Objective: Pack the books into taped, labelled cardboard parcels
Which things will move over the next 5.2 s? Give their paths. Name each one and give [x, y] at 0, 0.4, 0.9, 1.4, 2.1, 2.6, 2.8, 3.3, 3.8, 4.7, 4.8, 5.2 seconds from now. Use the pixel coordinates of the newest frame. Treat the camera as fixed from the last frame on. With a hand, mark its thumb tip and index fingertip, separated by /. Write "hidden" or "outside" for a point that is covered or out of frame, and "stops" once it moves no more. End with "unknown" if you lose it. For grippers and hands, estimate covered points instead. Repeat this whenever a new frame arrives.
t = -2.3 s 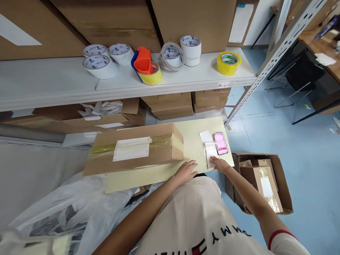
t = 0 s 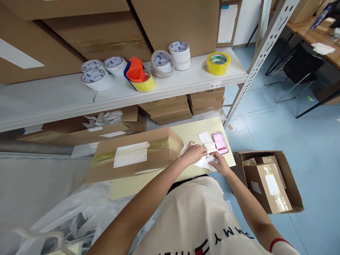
white shipping label: [192, 154] [191, 148] [198, 148] [175, 152] [91, 210] [84, 222] [62, 226] [75, 222] [123, 220] [139, 173] [119, 175] [77, 189]
label backing paper: hidden hidden hidden hidden hidden hidden hidden hidden [101, 206] [77, 191] [43, 200] [22, 165]
left hand: [206, 152]/[205, 157] [203, 143]/[202, 147] [197, 137]/[197, 141] [161, 164]/[165, 162] [55, 242]/[91, 219] [48, 253]/[83, 234] outside/[77, 246] outside [100, 226]/[108, 225] [32, 203]/[43, 202] outside outside
right hand: [209, 162]/[208, 156] [213, 162]/[212, 159] [202, 154]/[207, 142] [183, 154]/[196, 140] [90, 224]/[79, 228] [77, 240]/[76, 237] [67, 253]/[73, 244] [80, 254]/[92, 245] [127, 225]/[141, 222] [153, 182]/[164, 181] [132, 181]/[145, 180] [72, 196]/[95, 192]

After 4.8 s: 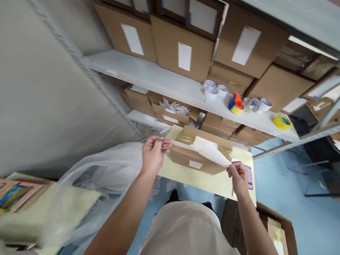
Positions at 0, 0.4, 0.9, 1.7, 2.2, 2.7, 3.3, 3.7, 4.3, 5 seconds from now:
long taped cardboard parcel: [201, 150] [201, 150] [201, 150] [201, 150] [201, 150] [201, 150] [201, 150] [201, 150] [201, 150] [194, 163]
white shipping label: [214, 155] [195, 149] [179, 135] [206, 136] [204, 146] [203, 148] [204, 146] [204, 146] [204, 146] [197, 164]
label backing paper: [181, 145] [157, 116] hidden hidden hidden hidden hidden hidden hidden hidden
left hand: [164, 137]/[161, 139] [146, 114]/[147, 114] [175, 146]/[171, 133] [197, 132]/[192, 138] [194, 141]/[190, 136] [193, 143]/[191, 137] [196, 142]/[197, 138] [197, 153]/[199, 139] [188, 144]/[182, 133] [188, 156]/[175, 143]
right hand: [232, 164]/[231, 168] [203, 153]/[204, 157] [189, 139]/[189, 143] [217, 143]/[215, 142] [213, 149]/[211, 148] unknown

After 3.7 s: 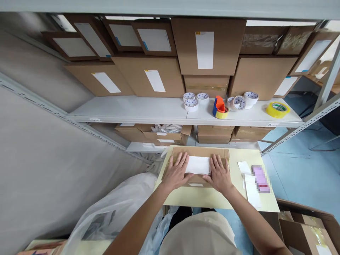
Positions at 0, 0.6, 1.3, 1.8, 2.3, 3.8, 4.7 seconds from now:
long taped cardboard parcel: [198, 166] [198, 166] [191, 187] [261, 212] outside hidden hidden
white shipping label: [198, 165] [198, 165] [192, 189] [269, 225] outside hidden hidden
left hand: [194, 174]/[193, 156] [182, 166]/[175, 155] [182, 182]/[168, 170] [236, 184]/[225, 165] outside [210, 214]/[208, 203] outside
right hand: [201, 174]/[207, 158] [220, 174]/[229, 163] [224, 201]/[231, 198] outside outside [228, 220]/[224, 212] outside

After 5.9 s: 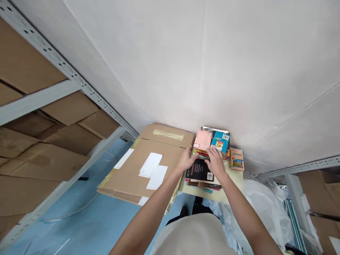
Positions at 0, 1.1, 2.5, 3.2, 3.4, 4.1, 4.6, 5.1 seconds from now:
small pink picture book: [203, 140] [193, 163] outside outside outside outside outside outside
left hand: [197, 153]/[193, 146] [183, 163]/[183, 160] outside outside outside outside outside outside
right hand: [206, 160]/[204, 149] [203, 167]/[196, 163] outside unknown

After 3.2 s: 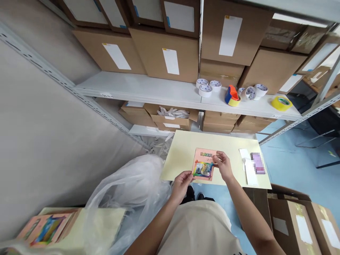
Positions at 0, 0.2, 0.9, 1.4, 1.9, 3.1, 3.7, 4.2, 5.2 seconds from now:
small pink picture book: [204, 164] [202, 163] [198, 163] [202, 161] [204, 160] [220, 170] [218, 158] [205, 149] [182, 152]
left hand: [195, 174]/[193, 174] [192, 171]/[191, 171] [195, 171]/[196, 170] [192, 166]/[192, 165] [194, 171]/[194, 167] [216, 172]/[218, 172] [213, 163]/[210, 164] [199, 156]/[198, 156] [174, 161]/[176, 156]
right hand: [214, 155]/[215, 153] [214, 151]/[214, 148] [210, 154]/[210, 154] [214, 148]/[212, 146] [216, 149]/[215, 146] [225, 151]/[222, 149] [226, 146]/[226, 147] [215, 154]/[214, 148] [186, 156]/[187, 153]

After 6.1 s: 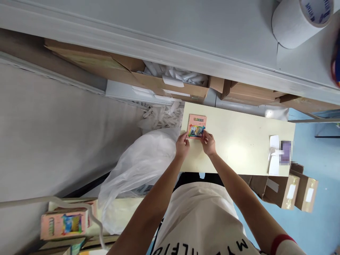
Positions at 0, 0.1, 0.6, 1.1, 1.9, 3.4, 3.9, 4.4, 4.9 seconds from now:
orange and blue tape dispenser: [337, 62] [337, 62] [337, 62] outside [293, 136] [256, 150] stops
left hand: [187, 140]/[189, 132] [186, 141]/[188, 133] [211, 125]/[210, 120] outside/[336, 54] [299, 160]/[288, 146] [255, 159]/[247, 153] [224, 186]/[217, 178] [174, 227]/[171, 217] [164, 203]/[162, 201]
right hand: [201, 138]/[202, 129] [202, 139]/[204, 131] [265, 135]/[269, 127] unknown

